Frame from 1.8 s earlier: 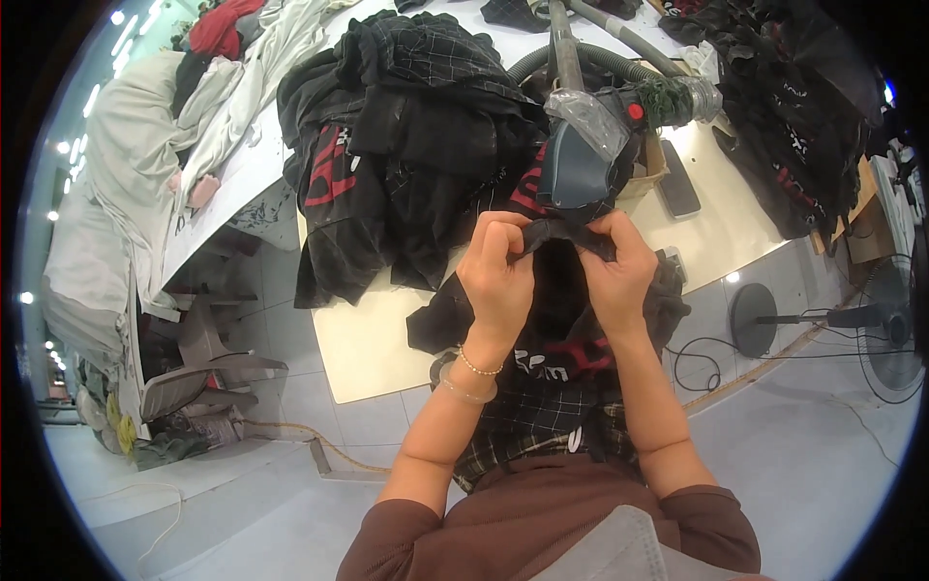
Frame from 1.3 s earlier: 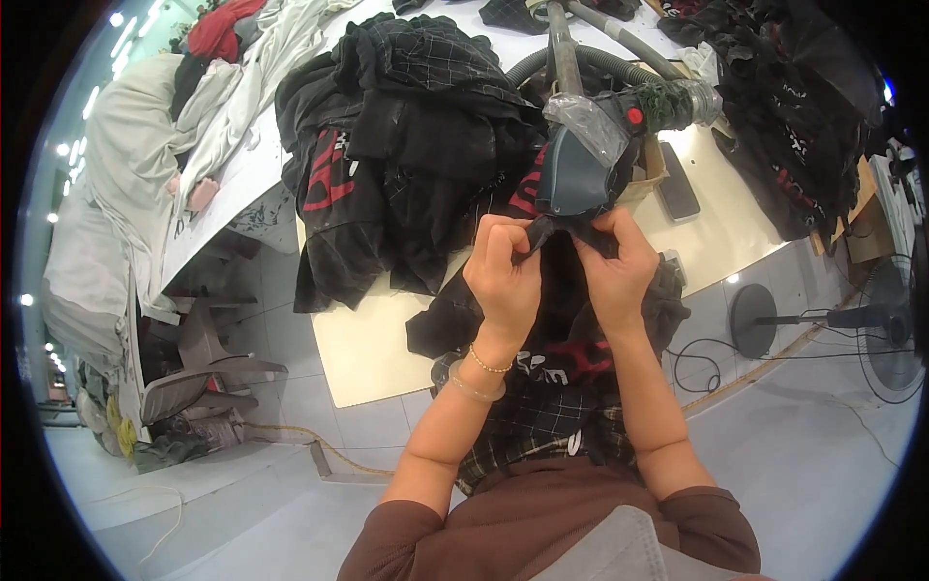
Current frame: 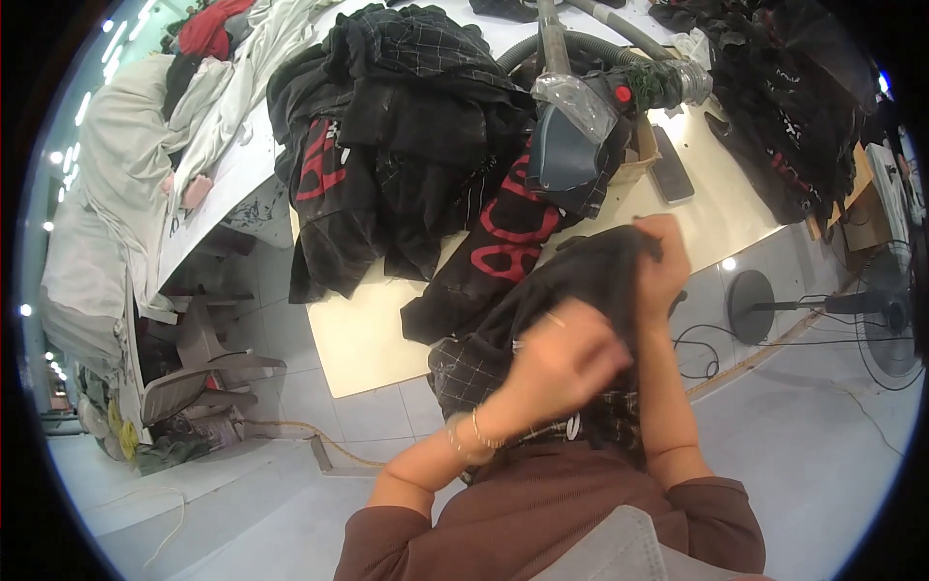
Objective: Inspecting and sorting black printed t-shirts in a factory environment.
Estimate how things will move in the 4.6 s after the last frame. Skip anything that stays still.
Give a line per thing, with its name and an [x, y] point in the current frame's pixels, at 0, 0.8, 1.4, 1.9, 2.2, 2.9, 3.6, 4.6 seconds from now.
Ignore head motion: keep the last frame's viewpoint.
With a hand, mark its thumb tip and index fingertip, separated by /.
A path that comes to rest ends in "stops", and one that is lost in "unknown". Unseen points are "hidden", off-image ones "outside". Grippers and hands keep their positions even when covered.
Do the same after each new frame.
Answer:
black printed t-shirt: [559, 298] [527, 305] [566, 308] [547, 324] [562, 331] [557, 323] [556, 309] [557, 307]
left hand: [609, 369]/[603, 352] [393, 354]/[385, 344] [434, 330]/[428, 316] [435, 328]/[442, 319] [541, 296]/[538, 268] [534, 285]/[524, 252] [527, 211]/[518, 203] [530, 210]/[519, 214]
right hand: [638, 237]/[640, 222] [756, 225]/[744, 236] [510, 377]/[528, 349] [582, 282]/[580, 267] [559, 269]/[553, 267] [575, 269]/[587, 248] [555, 209]/[573, 204] [552, 203]/[558, 206]

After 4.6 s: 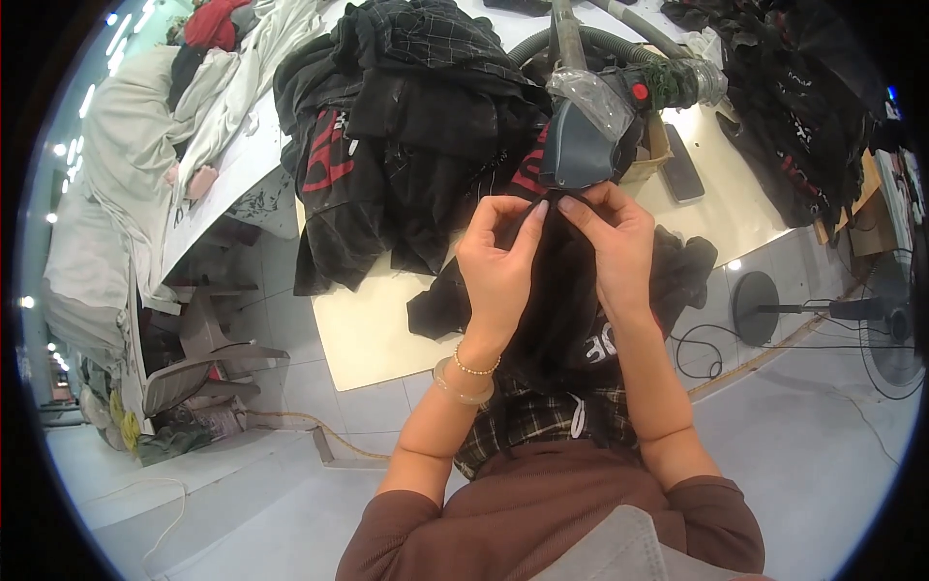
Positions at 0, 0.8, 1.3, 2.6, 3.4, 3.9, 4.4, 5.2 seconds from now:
left hand: [542, 207]/[530, 211] [558, 247]/[539, 218] [547, 234]/[539, 220] [533, 234]/[525, 231] [529, 241]/[531, 238] [536, 238]/[520, 242] [534, 241]/[527, 241] [542, 239]/[543, 233]
right hand: [564, 200]/[570, 204] [587, 230]/[600, 204] [579, 234]/[590, 218] [613, 233]/[617, 215] [589, 236]/[588, 226] [563, 263]/[570, 236] [581, 212]/[581, 217] [579, 216]/[589, 216]

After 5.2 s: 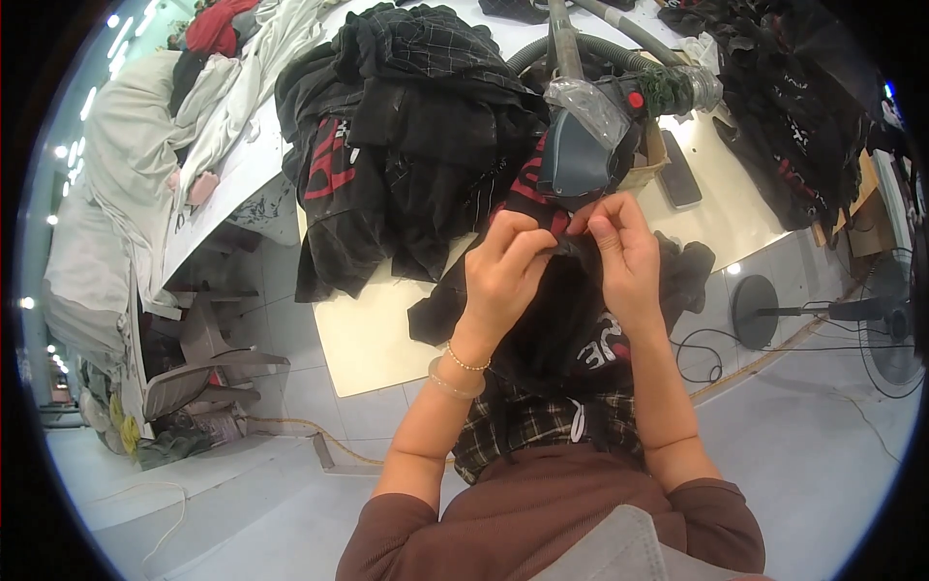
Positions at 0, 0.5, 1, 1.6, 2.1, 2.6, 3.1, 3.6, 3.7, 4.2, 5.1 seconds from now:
black printed t-shirt: [566, 322] [567, 316] [569, 316] [573, 320] [582, 300] [562, 303] [595, 291] [581, 304] [577, 300] [579, 287] [581, 283]
left hand: [541, 246]/[542, 241] [534, 215]/[527, 212] [544, 212]/[535, 214] [544, 214]/[533, 212] [401, 309]/[399, 295] [423, 270]/[451, 260] [434, 259]/[469, 254] [538, 276]/[536, 253] [541, 261]/[539, 244] [542, 217]/[544, 210] [535, 208]/[553, 215]
right hand: [577, 223]/[587, 223] [574, 220]/[584, 214] [583, 220]/[592, 220] [587, 215]/[589, 223] [830, 280]/[821, 264] [712, 241]/[731, 225] [517, 296]/[519, 278] [552, 257]/[549, 268] [561, 245]/[552, 252] [584, 211]/[563, 200] [605, 227]/[575, 209]

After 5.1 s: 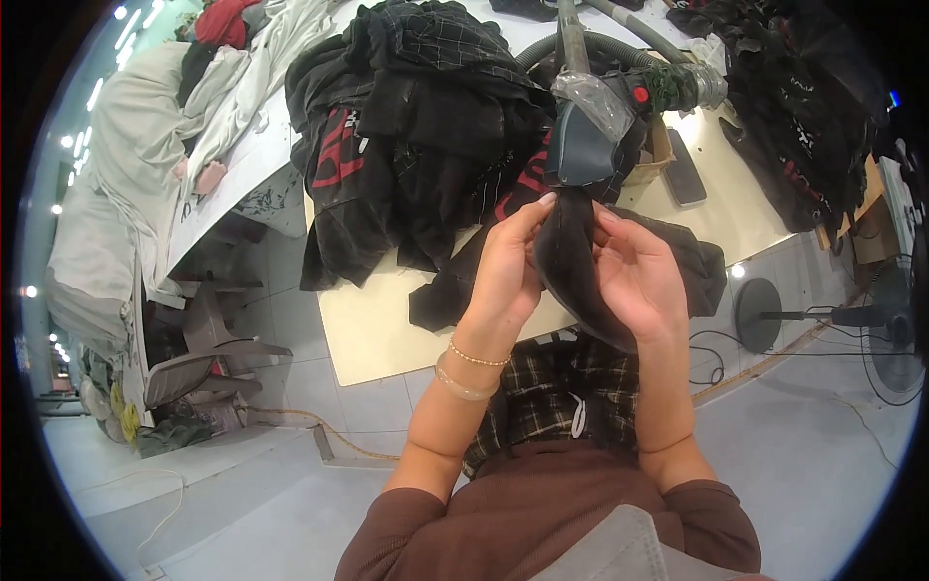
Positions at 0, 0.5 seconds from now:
black printed t-shirt: [584, 273] [614, 277]
left hand: [538, 198]/[557, 205] [471, 276]/[478, 260]
right hand: [608, 217]/[578, 199] [667, 275]/[695, 235]

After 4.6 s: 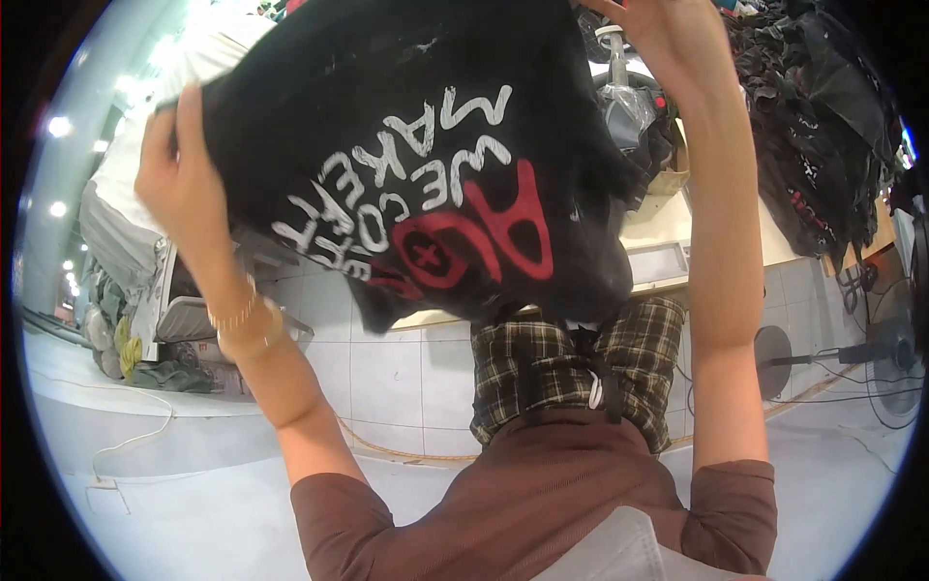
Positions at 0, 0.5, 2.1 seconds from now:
black printed t-shirt: [428, 167] [531, 323] [546, 251]
left hand: [213, 90]/[215, 107] [472, 370]/[465, 371] [577, 242]/[577, 228]
right hand: outside [659, 305]/[658, 310] [631, 242]/[623, 254]

